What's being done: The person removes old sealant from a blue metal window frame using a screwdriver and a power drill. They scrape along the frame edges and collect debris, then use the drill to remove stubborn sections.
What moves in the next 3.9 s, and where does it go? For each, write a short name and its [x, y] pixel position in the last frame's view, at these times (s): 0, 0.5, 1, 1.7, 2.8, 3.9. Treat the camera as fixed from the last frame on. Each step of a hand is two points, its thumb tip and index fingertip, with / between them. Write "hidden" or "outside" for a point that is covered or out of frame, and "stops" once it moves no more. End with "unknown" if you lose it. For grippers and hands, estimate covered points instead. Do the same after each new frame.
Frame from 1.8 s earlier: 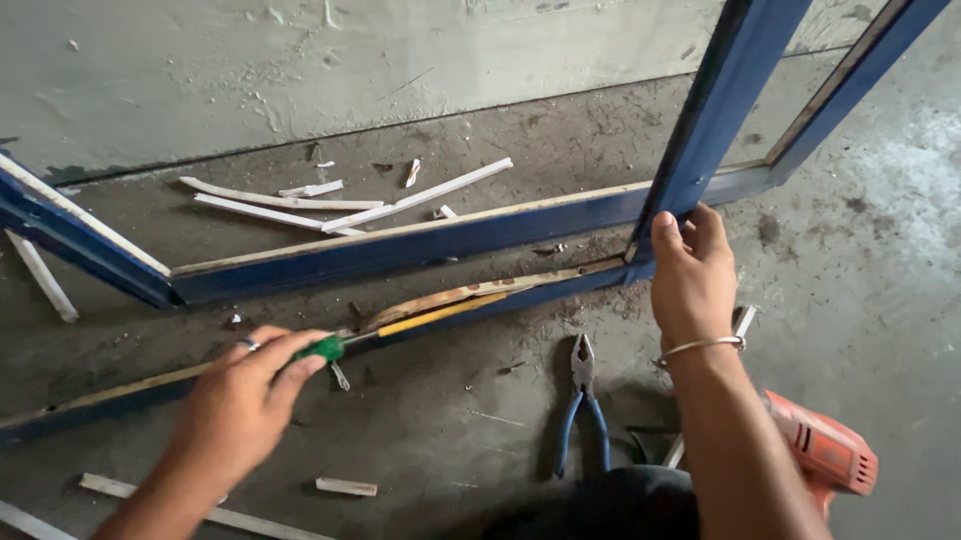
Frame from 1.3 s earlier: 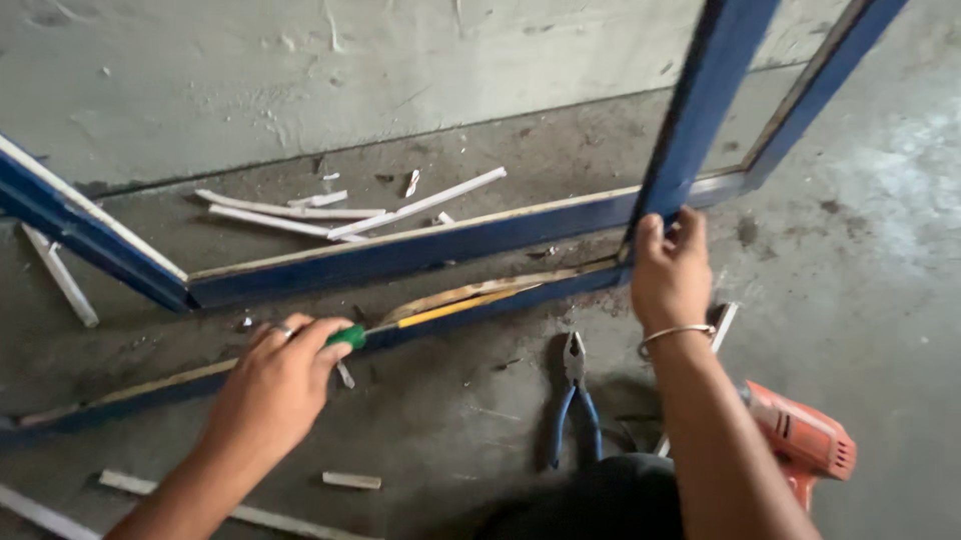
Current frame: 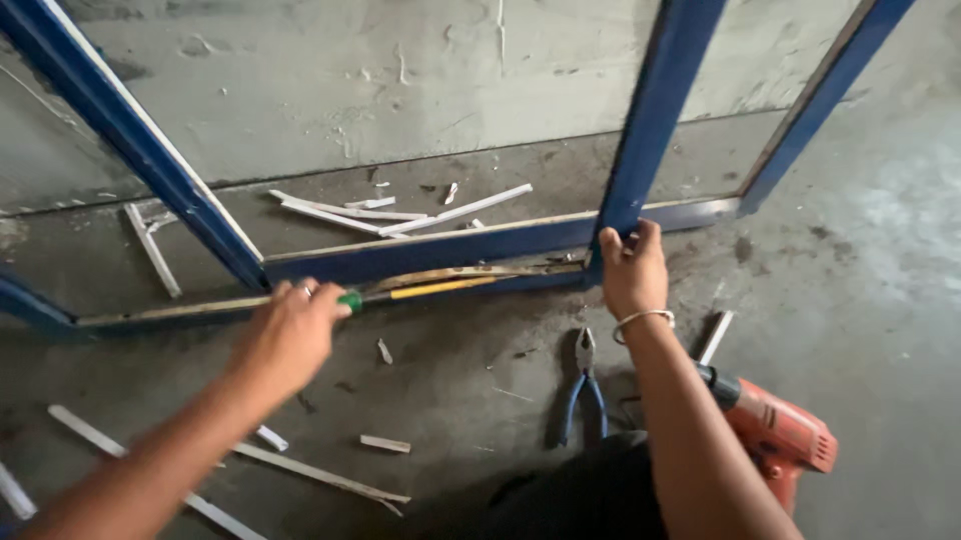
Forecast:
left hand: [341, 298]/[332, 291] [342, 308]/[337, 300] [342, 319]/[336, 311] [340, 306]/[342, 298] [345, 291]/[343, 274] [339, 306]/[336, 289]

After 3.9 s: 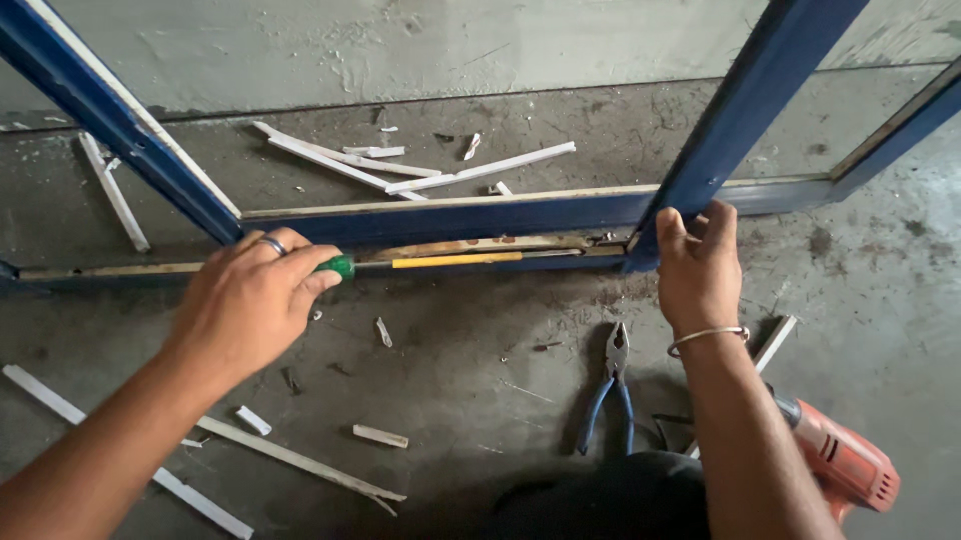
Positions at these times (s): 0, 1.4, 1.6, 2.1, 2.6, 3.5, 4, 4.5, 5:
green-handled screwdriver with yellow shaft: [425, 262] [421, 233] [398, 327] [379, 361] [269, 371] [324, 372] [359, 363] [420, 304] [531, 269]
curved stained white sealant strip: [480, 245] [480, 245] [480, 245] [480, 245] [480, 245] [324, 278] [573, 264] [538, 347] [538, 347]
small stained sealant fragment: [604, 240] [602, 208] [554, 268] [547, 332] [549, 362] [501, 380] stops
left hand: [331, 278]/[330, 257] [306, 267]/[315, 236] [306, 372]/[311, 340] [290, 398]/[295, 371] [167, 412]/[172, 390] [265, 391]/[269, 375] [280, 390]/[292, 362] [403, 450]/[405, 392] [328, 286]/[305, 236]
right hand: [663, 213]/[698, 203] [649, 204]/[684, 193] [667, 207]/[683, 203] [542, 315]/[536, 306] [560, 236]/[553, 238] [283, 280]/[291, 273] [631, 263]/[614, 258] [377, 372]/[373, 358] [599, 321]/[581, 272]

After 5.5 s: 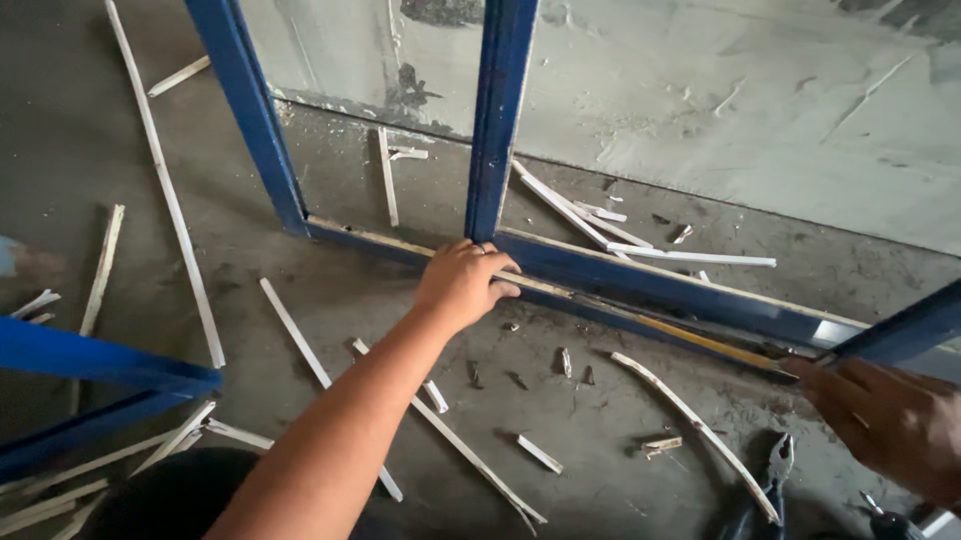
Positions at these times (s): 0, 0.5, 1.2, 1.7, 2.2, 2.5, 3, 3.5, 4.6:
green-handled screwdriver with yellow shaft: [728, 351] [717, 342] [709, 344] [713, 333] [704, 339] [698, 338] [711, 328] [714, 335] [698, 303]
right hand: [810, 399]/[787, 358] [795, 387]/[767, 346] [796, 378]/[744, 347] [802, 365]/[752, 334] [796, 374]/[747, 341] [787, 367]/[740, 336] [792, 347]/[790, 338] [791, 373]/[777, 347] [838, 345]/[775, 307]

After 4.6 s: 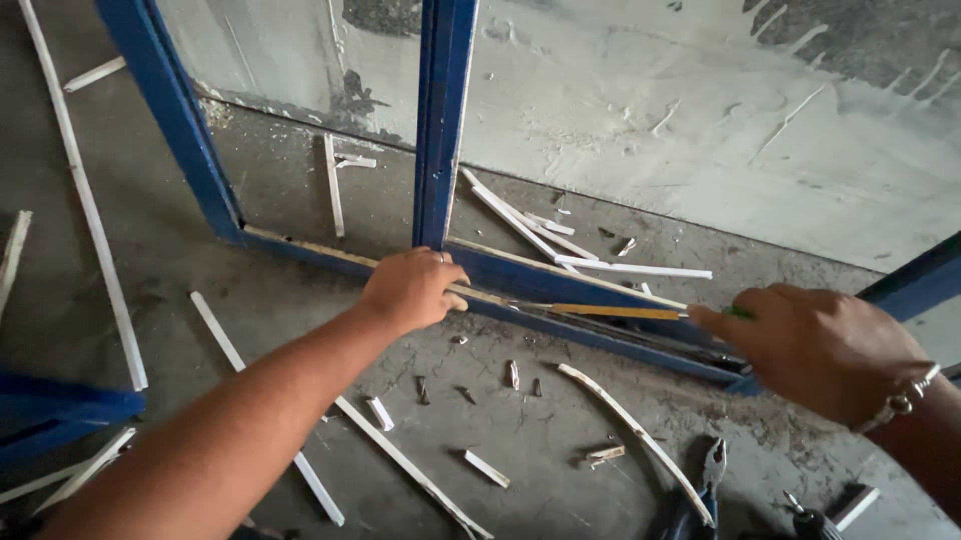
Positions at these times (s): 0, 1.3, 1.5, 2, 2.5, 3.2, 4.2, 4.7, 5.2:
green-handled screwdriver with yellow shaft: [641, 314] [631, 333] [631, 334] [555, 295] [718, 317] [660, 333] [653, 365] [656, 304] [646, 335]
right hand: [765, 353]/[710, 317] [697, 364]/[665, 330] [692, 362]/[663, 332] [636, 315]/[643, 312] [789, 393]/[771, 370] [747, 365]/[727, 341] [718, 401]/[705, 379] [747, 311]/[724, 300] [716, 371]/[705, 350]

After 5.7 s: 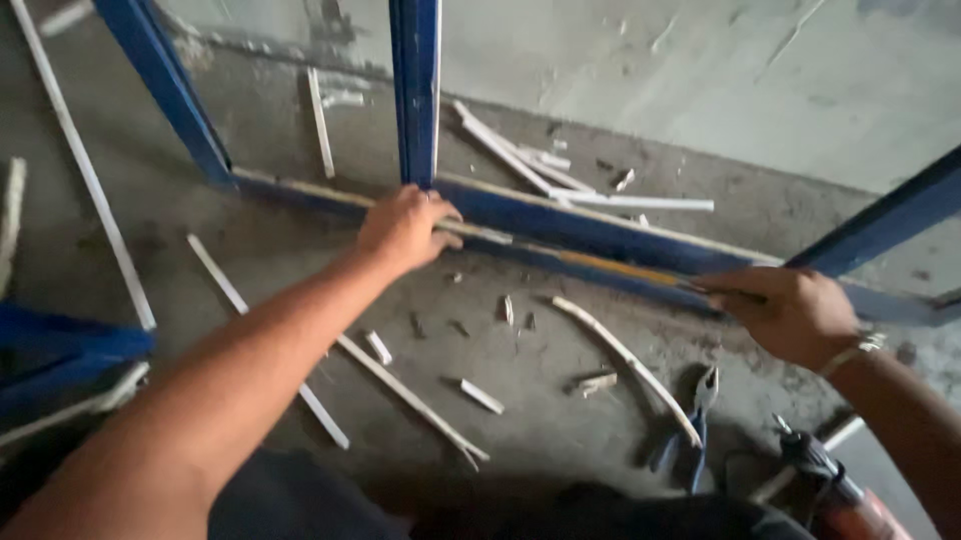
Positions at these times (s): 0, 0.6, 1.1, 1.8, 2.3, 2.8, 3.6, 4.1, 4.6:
green-handled screwdriver with yellow shaft: [646, 274] [654, 269] [646, 277] [643, 277] [641, 279] [605, 265] [590, 272] [477, 238] [458, 221]
long straight off-white sealant strip: [363, 201] [363, 201] [363, 201] [363, 201] [363, 201] [363, 201] [363, 201] [360, 196] [337, 192]
left hand: [458, 242]/[455, 220] [462, 244]/[458, 220] [462, 245]/[456, 223] [458, 246]/[453, 224] [462, 246]/[455, 224] [463, 251]/[452, 226] [258, 154]/[189, 112] [261, 192]/[215, 139] [259, 176]/[222, 134]
right hand: [718, 306]/[704, 287] [751, 310]/[743, 291] [701, 296]/[684, 277] [710, 307]/[694, 283] [711, 317]/[668, 291] [707, 304]/[665, 276] [641, 308]/[624, 272] [531, 270]/[526, 240] [501, 243]/[525, 236]

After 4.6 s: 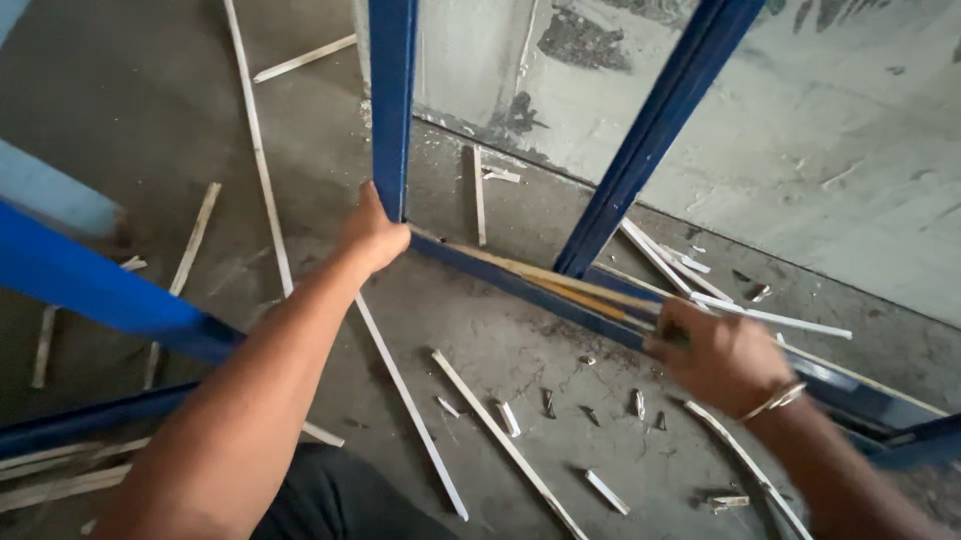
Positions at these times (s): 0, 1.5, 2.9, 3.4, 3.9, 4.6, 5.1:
green-handled screwdriver with yellow shaft: [598, 306] [535, 252] outside hidden [845, 354] [678, 377] hidden
long straight off-white sealant strip: [533, 273] [506, 180] [410, 191] [486, 261] [576, 343] [497, 406] hidden
left hand: [397, 226]/[372, 184] [440, 221]/[399, 185] [450, 187]/[445, 173] unknown
right hand: [643, 337]/[664, 333] [603, 273]/[620, 261] outside outside [874, 437]/[912, 419] [716, 517]/[744, 470] unknown

